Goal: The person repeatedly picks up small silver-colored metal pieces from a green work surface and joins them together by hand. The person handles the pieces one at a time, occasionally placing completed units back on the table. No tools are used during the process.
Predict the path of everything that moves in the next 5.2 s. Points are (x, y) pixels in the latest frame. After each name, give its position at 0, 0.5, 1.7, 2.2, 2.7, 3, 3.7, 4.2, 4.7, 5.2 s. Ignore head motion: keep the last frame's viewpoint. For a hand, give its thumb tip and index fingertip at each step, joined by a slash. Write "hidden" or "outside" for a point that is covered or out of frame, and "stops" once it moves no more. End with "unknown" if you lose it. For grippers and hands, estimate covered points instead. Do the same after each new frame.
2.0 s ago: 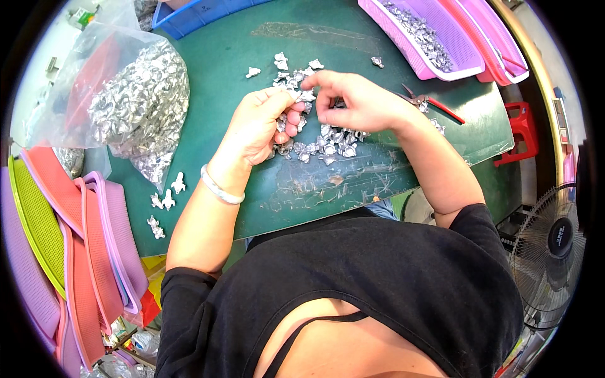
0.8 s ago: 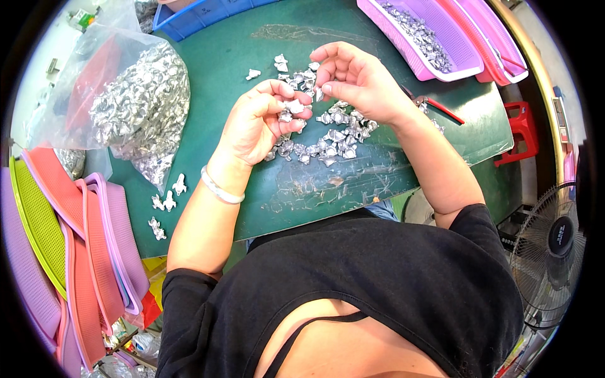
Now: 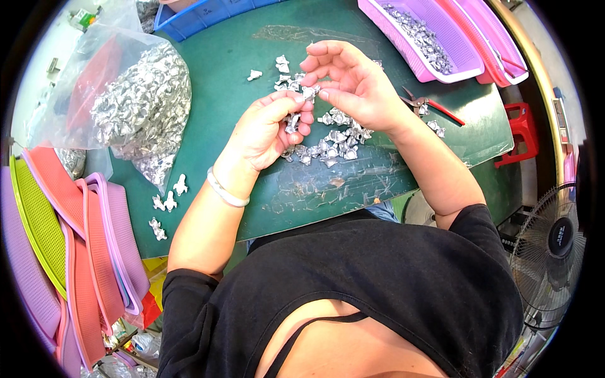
small silver metal piece: hidden hidden (340, 105) (313, 99) (311, 99) (312, 99) (314, 100) (313, 97) (308, 92) hidden
small silver metal piece: hidden hidden hidden hidden hidden hidden hidden (326, 119) (326, 119) (316, 110)
right hand: (323, 92)/(311, 51) (321, 85)/(312, 62) (348, 105)/(324, 80) (328, 99)/(314, 62) (326, 96)/(315, 72) (323, 99)/(311, 78) (325, 100)/(312, 74) (326, 97)/(317, 64) (326, 107)/(312, 79) (326, 106)/(310, 76)

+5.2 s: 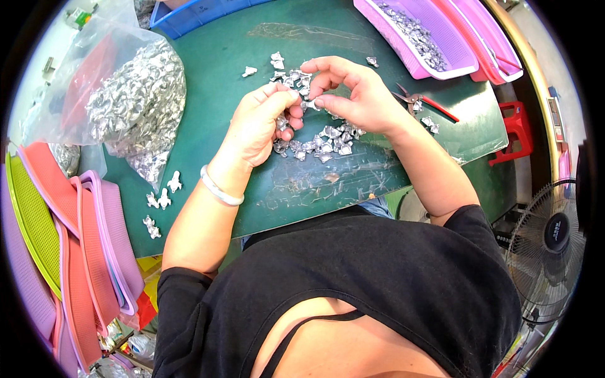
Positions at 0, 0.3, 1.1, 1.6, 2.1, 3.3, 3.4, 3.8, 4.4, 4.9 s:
handful of silver metal pieces: (282, 123) (287, 128) (281, 122) (277, 116) (285, 123) (286, 120) (286, 120) (283, 119) (288, 127) (295, 132)
small silver metal piece: hidden hidden hidden (315, 105) (309, 98) (306, 94) (306, 94) (296, 91) hidden hidden
left hand: (291, 92)/(296, 98) (301, 100)/(305, 108) (292, 94)/(297, 104) (283, 91)/(287, 93) (295, 96)/(300, 103) (298, 94)/(301, 100) (298, 93)/(301, 99) (292, 92)/(297, 94) (301, 97)/(305, 105) (312, 106)/(315, 109)
right hand: (320, 102)/(305, 72) (320, 99)/(306, 68) (337, 107)/(311, 79) (328, 102)/(311, 73) (317, 104)/(301, 66) (321, 93)/(308, 61) (320, 94)/(309, 60) (331, 102)/(313, 71) (328, 91)/(317, 69) (321, 87)/(312, 68)

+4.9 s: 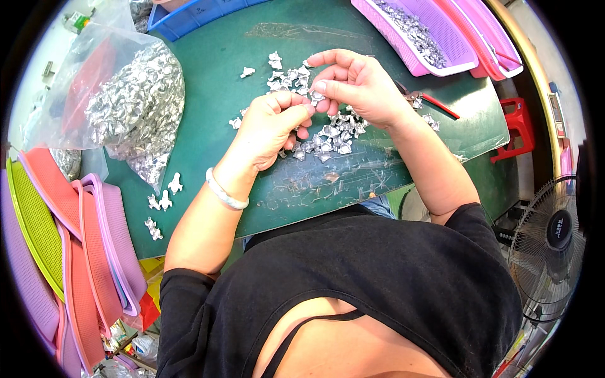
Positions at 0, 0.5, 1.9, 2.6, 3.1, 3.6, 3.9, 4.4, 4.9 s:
handful of silver metal pieces: (294, 131) (289, 126) (282, 119) (294, 127) (290, 125) (289, 128) (289, 124) (276, 114) (287, 112)
small silver metal piece: (316, 96) (312, 93) (304, 91) hidden hidden hidden hidden hidden hidden
small silver metal piece: hidden hidden hidden (314, 100) (307, 92) (308, 93) (305, 91) hidden hidden
small silver metal piece: hidden hidden hidden hidden hidden hidden hidden (324, 118) (311, 95)
left hand: (310, 106)/(313, 108) (302, 97)/(304, 103) (288, 92)/(293, 91) (306, 97)/(311, 109) (303, 99)/(307, 106) (306, 102)/(306, 103) (301, 100)/(302, 98) (271, 91)/(281, 94) (317, 107)/(315, 107)
right hand: (319, 86)/(310, 67) (319, 82)/(308, 69) (324, 92)/(312, 71) (327, 99)/(308, 70) (348, 123)/(322, 96) (346, 122)/(321, 103) (342, 117)/(320, 98) (336, 116)/(312, 97) (322, 92)/(310, 71)

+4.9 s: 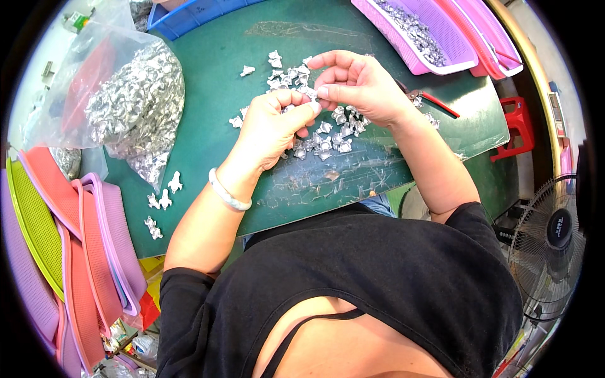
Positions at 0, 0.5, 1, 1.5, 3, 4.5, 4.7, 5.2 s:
handful of silver metal pieces: (287, 111) (296, 125) (292, 122) (291, 120) (273, 114) (286, 124) (284, 123) (281, 119)
small silver metal piece: hidden hidden hidden hidden (324, 127) (311, 96) (307, 96) hidden
left hand: (317, 105)/(315, 105) (306, 99)/(313, 107) (301, 96)/(310, 107) (299, 95)/(308, 104) (276, 85)/(285, 85) (300, 97)/(306, 108) (294, 97)/(301, 102) (285, 93)/(300, 94)
right hand: (322, 90)/(310, 69) (322, 95)/(305, 66) (320, 95)/(306, 70) (319, 95)/(308, 68) (338, 124)/(313, 103) (346, 113)/(321, 89) (349, 106)/(323, 85) (344, 105)/(319, 85)

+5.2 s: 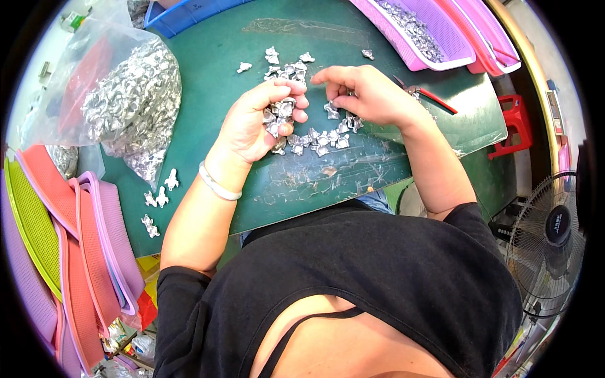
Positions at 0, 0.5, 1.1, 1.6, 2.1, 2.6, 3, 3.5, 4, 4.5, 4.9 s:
handful of silver metal pieces: (279, 114) (292, 122) (294, 122) (294, 122) (294, 121) (289, 117) (285, 115) (289, 120) (290, 125) stops
small silver metal piece: (330, 108) (318, 98) (317, 100) (315, 101) (316, 99) hidden hidden hidden hidden hidden hidden
small silver metal piece: (333, 114) (320, 107) hidden hidden (321, 108) (320, 107) (320, 106) (314, 101) (315, 102) (323, 105) (326, 104)
left hand: (283, 88)/(298, 89) (306, 95)/(309, 104) (306, 98)/(310, 106) (306, 97)/(309, 104) (305, 97)/(310, 101) (300, 94)/(307, 99) (296, 91)/(303, 98) (300, 95)/(308, 105) (304, 98)/(311, 108) (311, 104)/(314, 108) (308, 98)/(315, 106)
right hand: (342, 101)/(317, 81) (326, 94)/(310, 68) (324, 92)/(308, 71) (324, 94)/(306, 70) (323, 93)/(309, 70) (408, 30)/(409, 8) (328, 109)/(320, 97) (325, 105)/(315, 78) (328, 106)/(314, 69) (332, 111)/(332, 61) (334, 111)/(336, 63)

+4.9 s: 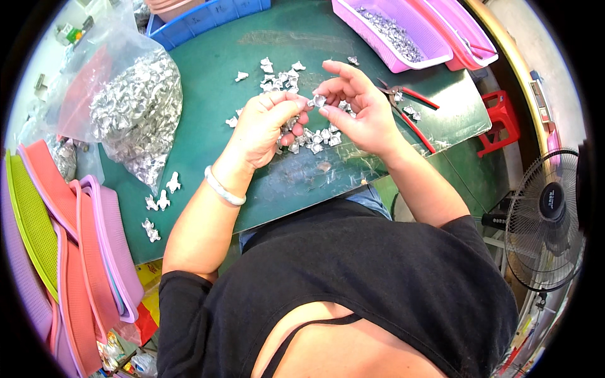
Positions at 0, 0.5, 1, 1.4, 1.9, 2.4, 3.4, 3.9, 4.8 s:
small silver metal piece: (318, 101) (311, 105) (311, 111) (310, 112) (310, 110) (312, 111) (313, 107) (307, 109) (297, 108)
right hand: (325, 109)/(324, 67) (318, 112)/(319, 70) (318, 119)/(317, 78) (318, 120)/(317, 78) (318, 121)/(321, 78) (322, 109)/(317, 81) (321, 106)/(312, 82) (317, 109)/(314, 81) (306, 116)/(316, 72)

